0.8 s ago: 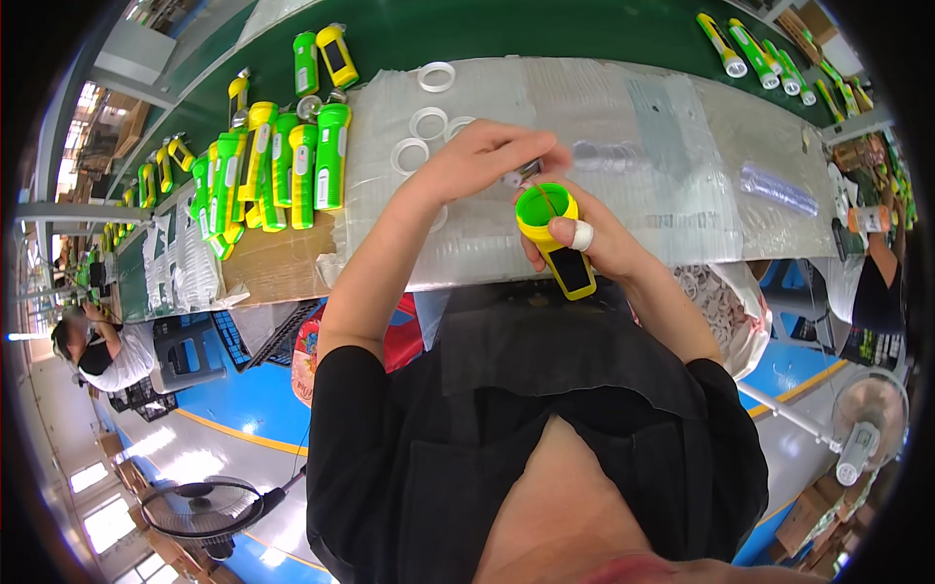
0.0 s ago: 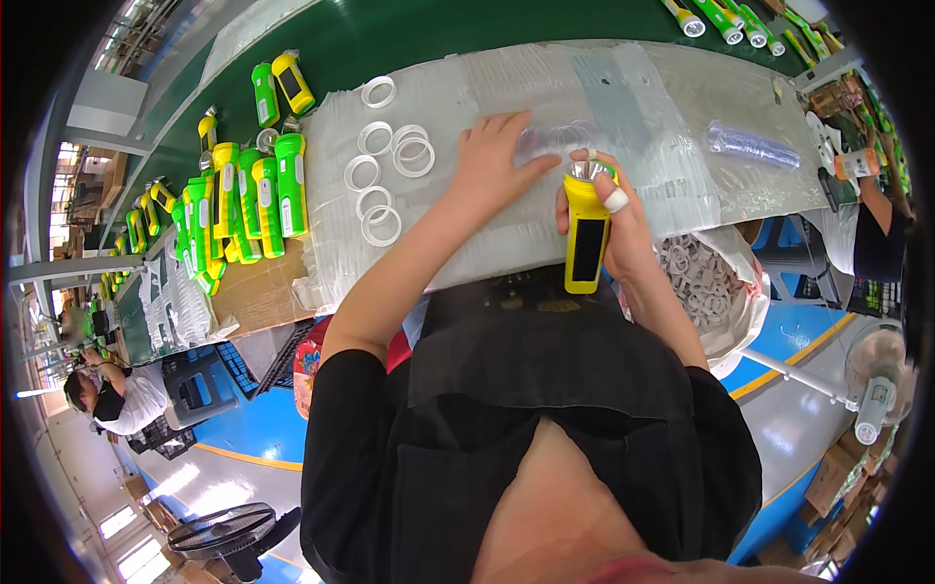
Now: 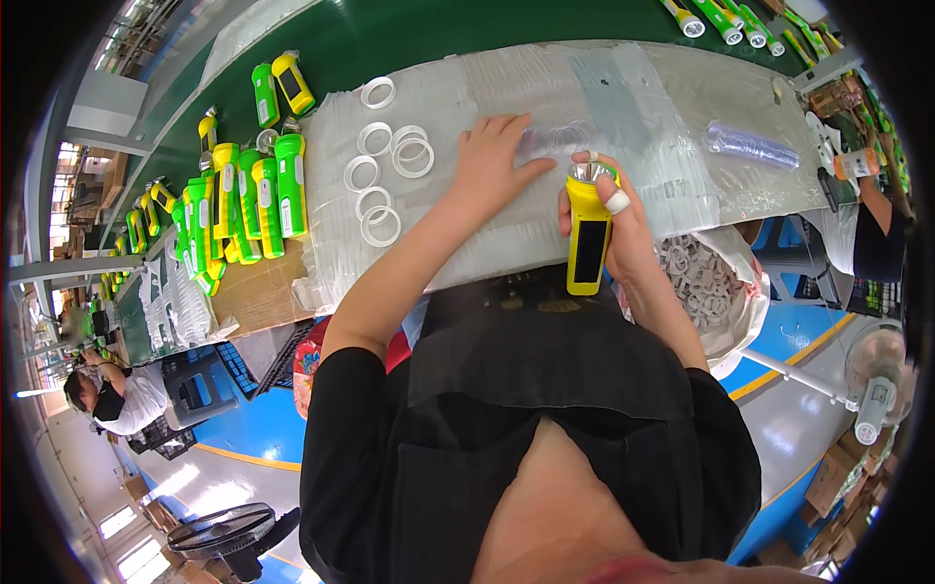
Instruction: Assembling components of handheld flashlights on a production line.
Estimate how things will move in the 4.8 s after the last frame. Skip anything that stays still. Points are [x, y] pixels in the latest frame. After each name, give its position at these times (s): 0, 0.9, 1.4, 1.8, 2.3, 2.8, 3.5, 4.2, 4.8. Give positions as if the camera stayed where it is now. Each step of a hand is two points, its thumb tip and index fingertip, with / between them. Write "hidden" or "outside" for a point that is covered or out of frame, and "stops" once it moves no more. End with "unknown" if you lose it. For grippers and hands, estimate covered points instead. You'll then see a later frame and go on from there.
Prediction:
yellow and green flashlight: [589, 231] [440, 222] [385, 123] [383, 138] [405, 160] [429, 167] [447, 177] [398, 163] outside
yellow and green flashlight: [292, 83] [292, 83] [292, 83] [292, 83] [292, 83] [292, 83] [292, 83] [292, 83] [306, 48]
white plastic ring: [378, 92] [378, 92] [375, 82] [406, 90] [451, 96] [471, 103] [485, 84] [457, 79] outside
clear plastic lens: hidden hidden [444, 96] [454, 96] [468, 97] [491, 99] hidden hidden hidden
left hand: [539, 145]/[526, 110] [452, 185]/[481, 156] [389, 89]/[382, 62] [428, 128]/[419, 100] [467, 139]/[464, 93] [506, 130]/[484, 96] [518, 124]/[494, 88] [511, 176]/[495, 73] [380, 54]/[357, 29]
right hand: [600, 168]/[569, 154] [461, 182]/[443, 169] [434, 109]/[425, 87] [431, 108]/[419, 87] [484, 112]/[467, 69] [503, 120]/[497, 79] [512, 97]/[524, 65] [526, 71]/[504, 31] outside

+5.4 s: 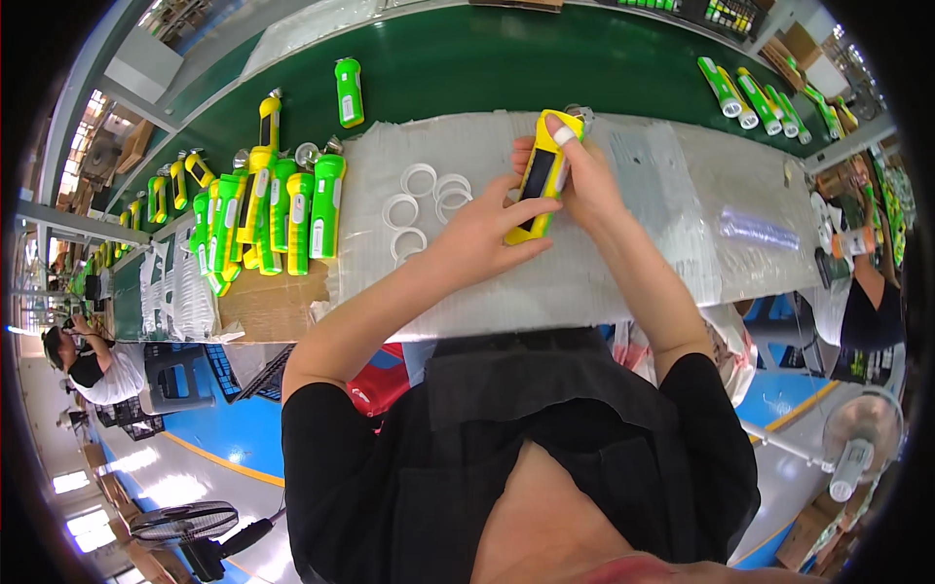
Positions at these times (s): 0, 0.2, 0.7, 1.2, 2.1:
yellow and green flashlight: [542, 175] [553, 286] [545, 344] [620, 325] [506, 290]
left hand: [536, 228]/[545, 190] [506, 180]/[515, 170] [548, 265]/[570, 250] [568, 225]/[565, 187] [493, 219]/[489, 171]
right hand: [557, 117]/[537, 123] [567, 209]/[533, 198] [534, 267]/[513, 255] [635, 241]/[607, 225] [532, 214]/[510, 189]

